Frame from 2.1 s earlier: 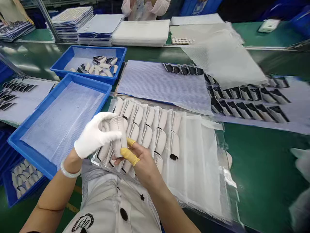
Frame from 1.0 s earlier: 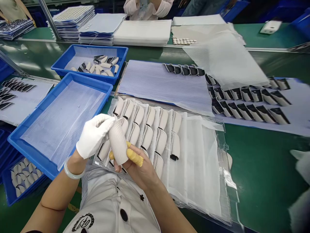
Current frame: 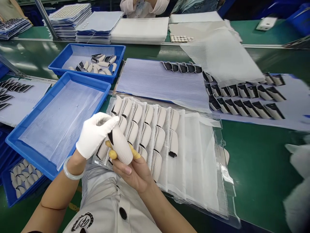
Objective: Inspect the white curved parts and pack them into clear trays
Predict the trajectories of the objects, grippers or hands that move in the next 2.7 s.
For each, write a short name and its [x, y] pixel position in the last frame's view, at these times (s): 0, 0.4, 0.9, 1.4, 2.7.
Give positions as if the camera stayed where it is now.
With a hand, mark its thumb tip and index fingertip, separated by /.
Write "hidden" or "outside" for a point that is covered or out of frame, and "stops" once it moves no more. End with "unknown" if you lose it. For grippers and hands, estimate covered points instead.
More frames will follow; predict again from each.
white curved ribbed part: [121, 144] [119, 142] [119, 141] [121, 135] [146, 147]
left hand: [119, 117]/[113, 123] [123, 126]/[115, 120] [121, 121]/[114, 123] [118, 123]/[117, 121] [144, 125]/[139, 126]
right hand: [126, 144]/[109, 144] [119, 146]/[112, 146] [117, 145]/[110, 142] [129, 142]/[117, 142] [152, 157]/[157, 156]

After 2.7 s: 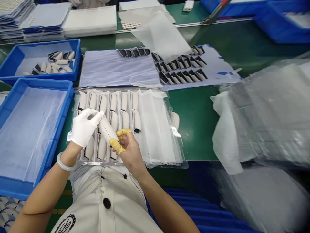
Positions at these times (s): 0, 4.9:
white curved ribbed part: [107, 131] [142, 151]
left hand: [101, 113]/[99, 115] [133, 121]/[138, 125]

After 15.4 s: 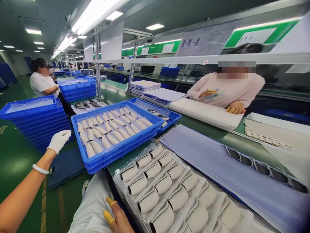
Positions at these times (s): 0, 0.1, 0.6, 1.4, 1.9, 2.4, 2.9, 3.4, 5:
white curved ribbed part: [90, 150] [90, 150] [92, 152] [93, 142] [101, 141] [132, 174] [155, 177] [167, 186] [176, 195]
left hand: [72, 132]/[72, 132] [74, 129]/[75, 128] [93, 149]/[88, 146] [91, 135]/[88, 137] [96, 131]/[94, 135] [129, 157]/[128, 162] [157, 172]/[153, 150] [170, 174]/[166, 159] [172, 173]/[170, 160]
right hand: [103, 215]/[101, 199] [103, 206]/[101, 191] [99, 147]/[99, 145] unknown

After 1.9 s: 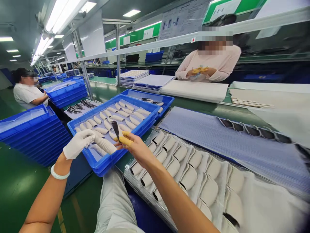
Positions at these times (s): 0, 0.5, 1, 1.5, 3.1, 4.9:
white curved ribbed part: [104, 144] [143, 171] [166, 167] [179, 174] [189, 180] [190, 185]
left hand: [96, 135]/[95, 139] [136, 154]/[136, 159] [167, 163]/[156, 141] [179, 161]/[170, 147] [180, 160]/[175, 147] [180, 153]/[175, 157]
right hand: [118, 137]/[115, 137] [151, 175]/[139, 168] [171, 178]/[162, 162] [192, 176]/[174, 174] [197, 186]/[174, 176] unknown

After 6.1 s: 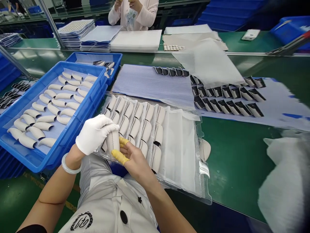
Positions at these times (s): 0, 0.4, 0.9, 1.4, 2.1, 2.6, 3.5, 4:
white curved ribbed part: [113, 142] [111, 144] [113, 143] [114, 144] [112, 143] [112, 142] [116, 146] [116, 151]
left hand: [115, 125]/[114, 128] [114, 125]/[114, 127] [105, 118]/[109, 124] [103, 118]/[110, 125] [109, 123]/[111, 122] [114, 130]/[112, 119] [110, 125]/[113, 127] [107, 127]/[112, 127]
right hand: [110, 152]/[111, 139] [108, 152]/[108, 141] [110, 154]/[110, 141] [117, 150]/[110, 149] [118, 147]/[110, 154] [117, 147]/[110, 149] [125, 148]/[109, 155] [122, 151]/[106, 156]

